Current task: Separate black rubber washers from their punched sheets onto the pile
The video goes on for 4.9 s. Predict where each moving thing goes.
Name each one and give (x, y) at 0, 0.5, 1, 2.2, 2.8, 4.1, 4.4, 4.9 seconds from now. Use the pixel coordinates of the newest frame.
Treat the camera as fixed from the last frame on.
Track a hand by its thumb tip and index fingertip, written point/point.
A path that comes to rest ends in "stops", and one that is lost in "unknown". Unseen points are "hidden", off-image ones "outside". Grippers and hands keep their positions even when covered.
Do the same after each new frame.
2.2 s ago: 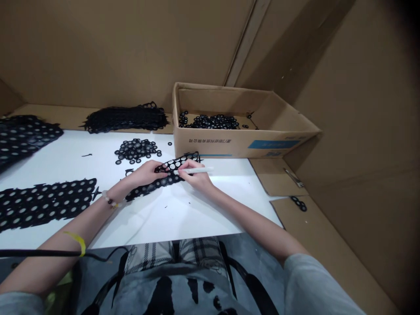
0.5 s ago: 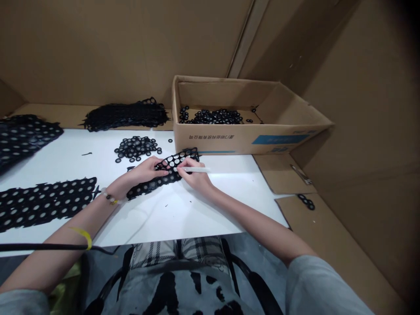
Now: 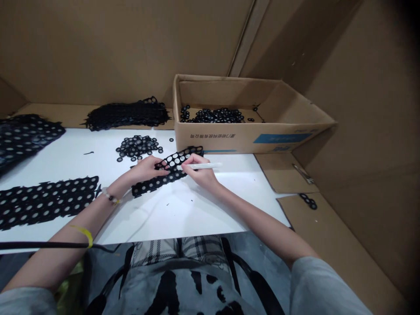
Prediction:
black perforated rubber sheet: (169, 171) (170, 170) (170, 171) (174, 172) (175, 172) (177, 170) stops
white pen-shaped tool: (199, 166) (195, 169) (193, 171) (194, 174) (192, 175) (199, 169) stops
right hand: (183, 166)/(186, 169) (179, 169)/(182, 172) (179, 169)/(180, 172) (177, 172)/(179, 175) (177, 172)/(179, 176) (185, 166)/(188, 172) (179, 169)/(181, 173) (179, 170)/(183, 174)

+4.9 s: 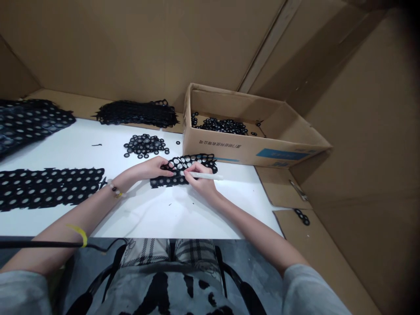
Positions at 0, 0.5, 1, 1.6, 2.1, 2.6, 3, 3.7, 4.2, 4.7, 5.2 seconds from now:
black perforated rubber sheet: (183, 171) (184, 170) (176, 170) (189, 176) (192, 173) (192, 175) (190, 175) (192, 173) (193, 173) (191, 172) (189, 173)
white pen-shaped tool: (203, 175) (200, 176) (206, 178) (219, 184) (211, 178) (210, 178) (208, 177) (198, 180) (197, 181) (196, 177) (191, 180)
left hand: (176, 175)/(172, 174) (176, 175)/(173, 171) (165, 177)/(162, 174) (166, 183)/(164, 176) (176, 170)/(171, 164) (176, 179)/(173, 179) (169, 179)/(165, 176) (172, 175)/(163, 176) (175, 176)/(169, 178) (165, 179)/(162, 176) (164, 175)/(159, 176)
right hand: (186, 172)/(188, 176) (183, 171)/(185, 175) (191, 171)/(190, 172) (207, 184)/(209, 179) (202, 162)/(192, 170) (202, 162)/(192, 169) (203, 163)/(191, 160) (183, 177)/(185, 178) (182, 176)/(183, 179) (178, 175)/(181, 175) (173, 178)/(176, 180)

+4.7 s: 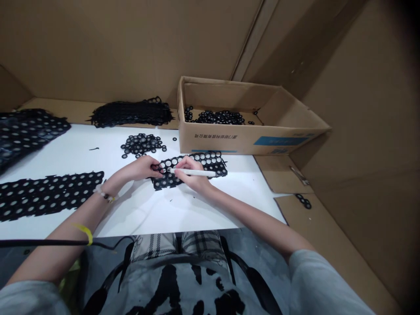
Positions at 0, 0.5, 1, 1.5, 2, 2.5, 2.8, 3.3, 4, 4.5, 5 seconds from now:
black perforated rubber sheet: (189, 168) (187, 168) (193, 166) (193, 165) (194, 166) (197, 166) stops
left hand: (164, 177)/(161, 175) (163, 173)/(158, 175) (169, 171)/(163, 172) (171, 167)/(166, 168) (168, 169)/(155, 171) (170, 173)/(162, 173) (170, 171)/(162, 173) (171, 169)/(167, 171) (167, 178)/(156, 176) (166, 176)/(158, 175) (167, 173)/(158, 173)

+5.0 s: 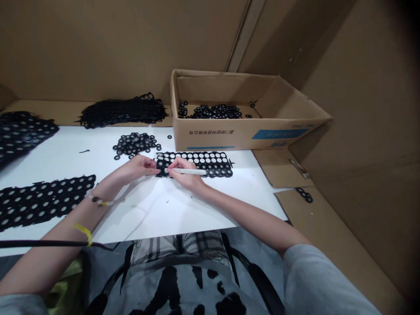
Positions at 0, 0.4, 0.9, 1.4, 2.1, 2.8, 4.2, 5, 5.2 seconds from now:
black perforated rubber sheet: (194, 164) (193, 163) (190, 162) (189, 162) (185, 162) (182, 162) stops
left hand: (162, 173)/(152, 174) (160, 172)/(153, 173) (163, 171)/(151, 172) (163, 171)/(149, 172) (158, 171)/(145, 171) (162, 172)/(160, 165) (164, 173)/(162, 168) (163, 170)/(161, 166) (163, 170)/(161, 164)

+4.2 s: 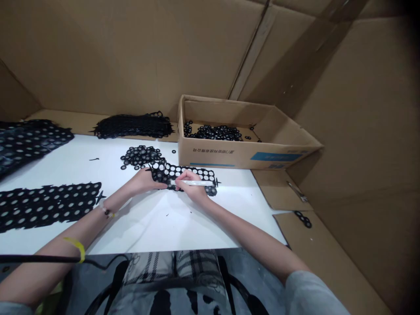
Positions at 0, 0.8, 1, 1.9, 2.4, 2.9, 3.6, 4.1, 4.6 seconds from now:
black perforated rubber sheet: (182, 177) (183, 175) (182, 174) (178, 174) (177, 173) (178, 173) (175, 174) (175, 173) (175, 170)
left hand: (167, 185)/(165, 180) (167, 182)/(165, 179) (167, 182)/(165, 177) (161, 180)/(159, 179) (166, 182)/(163, 179) (167, 184)/(164, 177) (166, 185)/(162, 182) (166, 183)/(163, 174) (167, 180)/(159, 172)

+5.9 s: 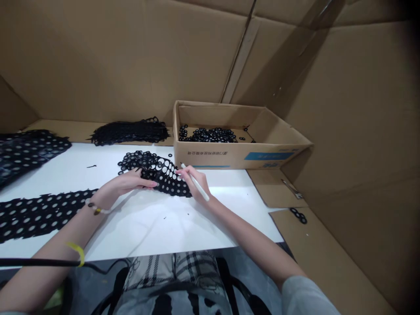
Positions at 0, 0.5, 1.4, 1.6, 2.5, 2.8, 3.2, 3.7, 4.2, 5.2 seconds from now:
black perforated rubber sheet: (166, 177) (154, 184) (146, 193) (144, 193) (150, 189) (149, 190) (147, 188) (153, 186) (151, 185) (145, 181)
white pen-shaped tool: (196, 182) (178, 194) (188, 190) (189, 182) (185, 190) (182, 191) (189, 188) (190, 185) (188, 184) (195, 174)
left hand: (154, 184)/(149, 177) (133, 179)/(125, 170) (160, 188)/(157, 186) (161, 187)/(157, 187) (162, 186)/(154, 185) (163, 187)/(155, 185) (158, 186)/(153, 185) (166, 185)/(155, 185) (167, 182)/(157, 184) (161, 181)/(154, 178)
right hand: (182, 172)/(181, 177) (177, 191)/(169, 189) (175, 193)/(180, 186) (182, 172)/(174, 175) (170, 187)/(170, 187) (168, 186)/(168, 188) (172, 185)/(173, 185) (173, 181)/(175, 182) (173, 182)/(174, 182) (181, 173)/(184, 176)

